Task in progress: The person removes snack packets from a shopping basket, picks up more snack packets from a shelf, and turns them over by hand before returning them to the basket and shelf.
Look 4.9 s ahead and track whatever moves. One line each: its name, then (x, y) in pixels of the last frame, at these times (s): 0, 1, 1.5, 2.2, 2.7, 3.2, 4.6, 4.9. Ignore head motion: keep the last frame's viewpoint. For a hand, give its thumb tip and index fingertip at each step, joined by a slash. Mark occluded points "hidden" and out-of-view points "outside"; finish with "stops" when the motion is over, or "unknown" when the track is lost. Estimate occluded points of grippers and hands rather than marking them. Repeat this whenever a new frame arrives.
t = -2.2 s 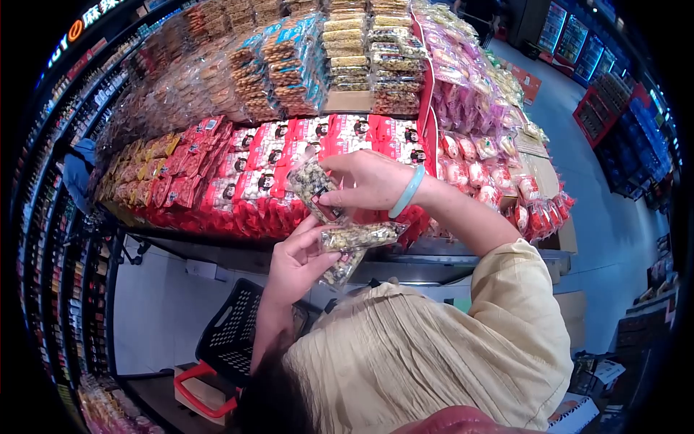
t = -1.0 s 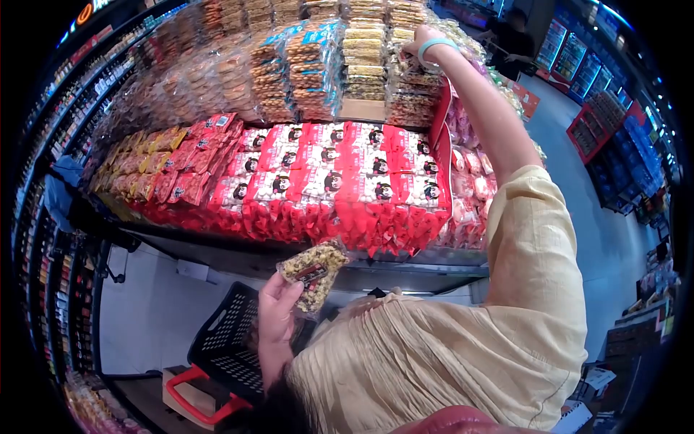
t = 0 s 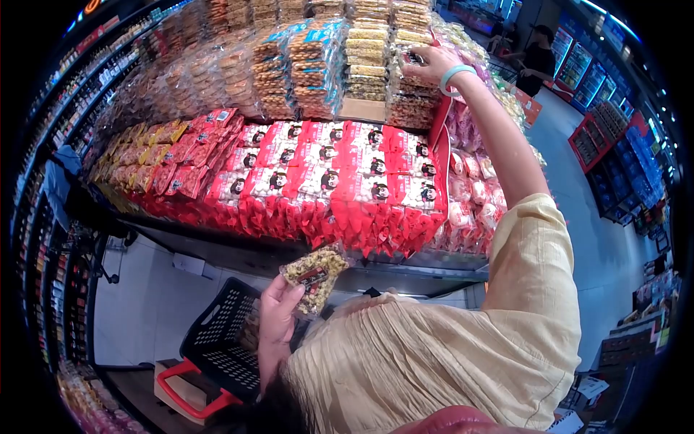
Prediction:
black-labelled speckled grain bar packet: (314, 267) (315, 269) (330, 253) (340, 212) (335, 232) (330, 217) (356, 102) (354, 100)
black-labelled speckled grain bar packet: (312, 298) (314, 299) (326, 286) (330, 257) (329, 261) (327, 251) (319, 280) (319, 284)
left hand: (304, 289)/(303, 267) (304, 290)/(305, 271) (315, 273)/(319, 250) (312, 251)/(322, 238) (312, 239)/(323, 230) (313, 229)/(324, 223) (301, 275)/(311, 268) (302, 279)/(312, 273)
right hand: (404, 69)/(415, 48) (404, 69)/(407, 49) (355, 223)/(337, 187) (350, 205)/(337, 189) (339, 216)/(325, 209) (338, 234)/(322, 196) (356, 108)/(355, 99) (359, 105)/(355, 98)

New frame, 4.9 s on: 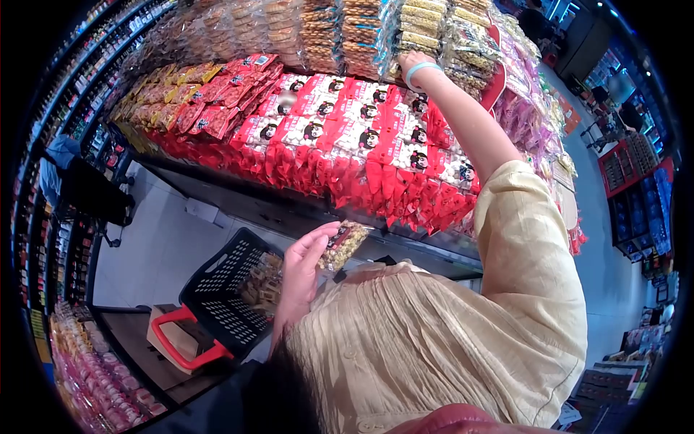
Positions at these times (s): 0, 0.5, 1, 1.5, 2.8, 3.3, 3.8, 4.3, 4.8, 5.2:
black-labelled speckled grain bar packet: (342, 245) (339, 245) (337, 246) (322, 236) (340, 175) (342, 194) (351, 202) (358, 214) (401, 67) (406, 65)
left hand: (325, 237)/(336, 233) (320, 237)/(332, 232) (318, 239)/(331, 233) (303, 228)/(314, 218) (326, 197)/(313, 166) (323, 194)/(334, 175) (354, 218)/(350, 187) (355, 200)/(350, 168) (311, 219)/(323, 208) (298, 238)/(308, 228)
right hand: (408, 71)/(404, 64) (408, 69)/(407, 64) (413, 70)/(412, 67) (357, 130)/(344, 103) (347, 198)/(340, 146) (337, 208)/(341, 147) (359, 194)/(362, 159) (380, 204)/(356, 177) (400, 80)/(406, 59) (411, 78)/(407, 67)

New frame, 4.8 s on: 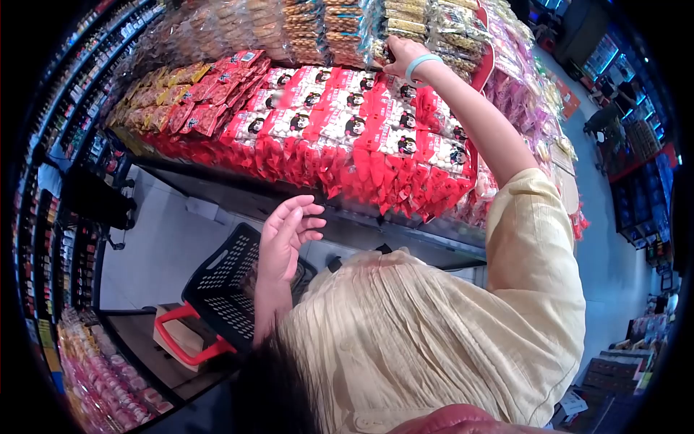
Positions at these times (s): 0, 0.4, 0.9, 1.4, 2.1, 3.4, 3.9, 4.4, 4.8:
left hand: (296, 209)/(309, 198) (287, 228)/(296, 218) (294, 232)/(303, 225) (296, 237)/(305, 229) unknown
right hand: (385, 66)/(391, 45) (397, 63)/(393, 53) (400, 65)/(397, 57) (396, 67)/(392, 56) (389, 69)/(396, 57) (328, 137)/(320, 120) (267, 291)/(265, 287) (270, 281)/(270, 283) (268, 281)/(273, 273)

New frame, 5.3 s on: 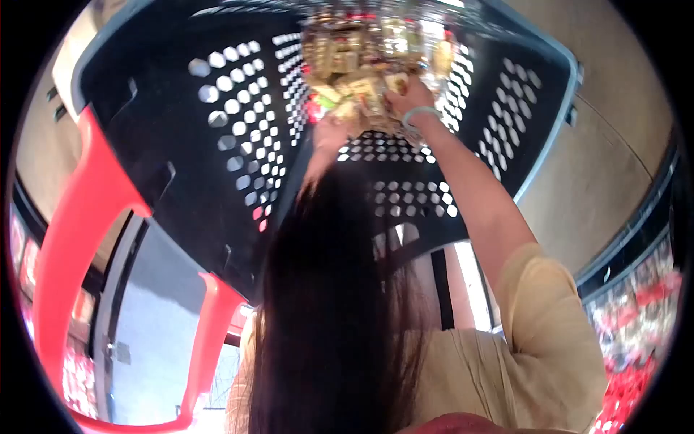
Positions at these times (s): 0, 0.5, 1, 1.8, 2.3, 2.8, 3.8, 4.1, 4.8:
pair of yellow grain bar packets: hidden (340, 91) (336, 88) (360, 98) (381, 132) (540, 377) outside outside outside
left hand: (352, 120)/(340, 122) (329, 86)/(326, 85) (336, 84)/(327, 82) (372, 105)/(344, 89) (383, 138)/(374, 123) (527, 401)/(543, 363) outside outside outside
right hand: (388, 93)/(406, 86) (360, 101)/(386, 85) (361, 102)/(395, 77) (376, 97)/(381, 90) (393, 132)/(393, 126) (532, 400)/(562, 323) outside outside outside

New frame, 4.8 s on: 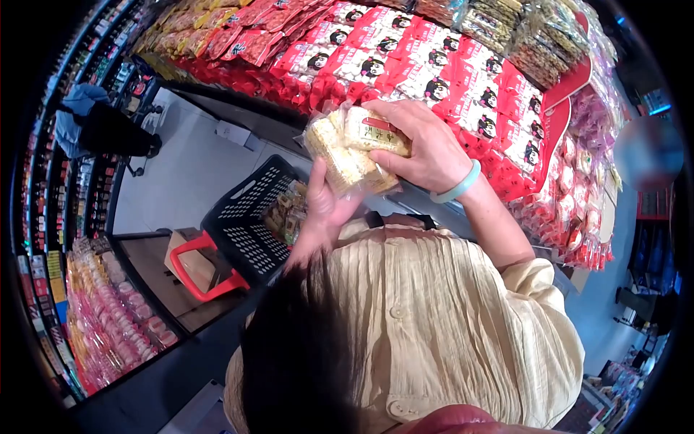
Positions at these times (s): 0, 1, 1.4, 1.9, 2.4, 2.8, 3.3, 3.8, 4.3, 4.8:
yellow grain bar packet: (375, 132) (335, 109) (346, 115) (340, 109) (322, 120) (311, 125) (302, 128) (319, 125) (331, 122) (360, 104)
yellow grain bar packet: hidden hidden hidden (349, 157) (322, 166) (310, 172) (305, 171) (320, 166) (330, 163) (360, 159)
pair of yellow grain bar packets: (340, 158) (314, 138) (310, 131) (309, 126) (282, 150) (269, 157) (269, 159) (285, 154) (292, 151) (323, 141)
left hand: (315, 156)/(351, 128) (294, 141)/(329, 118) (294, 139)/(327, 120) (276, 129)/(321, 104) (242, 151)/(307, 111) (230, 160)/(295, 113) (235, 168)/(285, 126) (247, 164)/(301, 128) (255, 156)/(306, 126) (271, 142)/(329, 109)
right hand: (381, 154)/(374, 104) (316, 183)/(307, 114) (317, 159)/(326, 100) (339, 134)/(343, 76) (333, 153)/(319, 84) (460, 40)/(458, 17) (468, 26)/(465, 17) (470, 26)/(470, 23) (411, 51)/(413, 50) (366, 119)/(367, 141)

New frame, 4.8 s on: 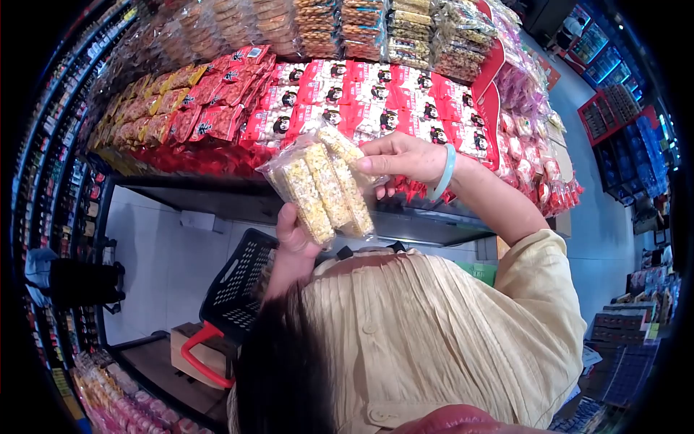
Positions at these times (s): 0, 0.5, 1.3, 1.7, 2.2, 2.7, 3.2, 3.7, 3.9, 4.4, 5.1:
yellow grain bar packet: (347, 150) (407, 43) (399, 41) stops
yellow grain bar packet: (352, 197) (331, 205) (319, 214) (329, 213) (328, 211) (321, 194) (327, 179) (334, 164) (322, 177) (330, 171) (356, 159)
pair of yellow grain bar packets: (316, 192) (296, 200) (288, 211) (297, 211) (298, 208) (292, 194) (289, 189) (300, 195) (296, 201) (296, 208) (293, 206)
left hand: (273, 205)/(310, 164) (266, 212)/(295, 169) (264, 223)/(288, 189) (275, 219)/(300, 193) (276, 217)/(301, 195) (270, 203)/(297, 175) (266, 201)/(291, 168) (272, 206)/(294, 169) (270, 211)/(301, 169) (272, 220)/(298, 170) (272, 224)/(299, 167)
right hand: (358, 160)/(357, 180) (400, 48)/(414, 53) (393, 47)/(412, 34) (402, 52)/(397, 40) (402, 51)/(401, 45) (331, 193)/(337, 175) (341, 191)/(332, 180) (354, 178)/(350, 151) (340, 201)/(339, 167) (341, 199)/(343, 169) (380, 172)/(362, 135)

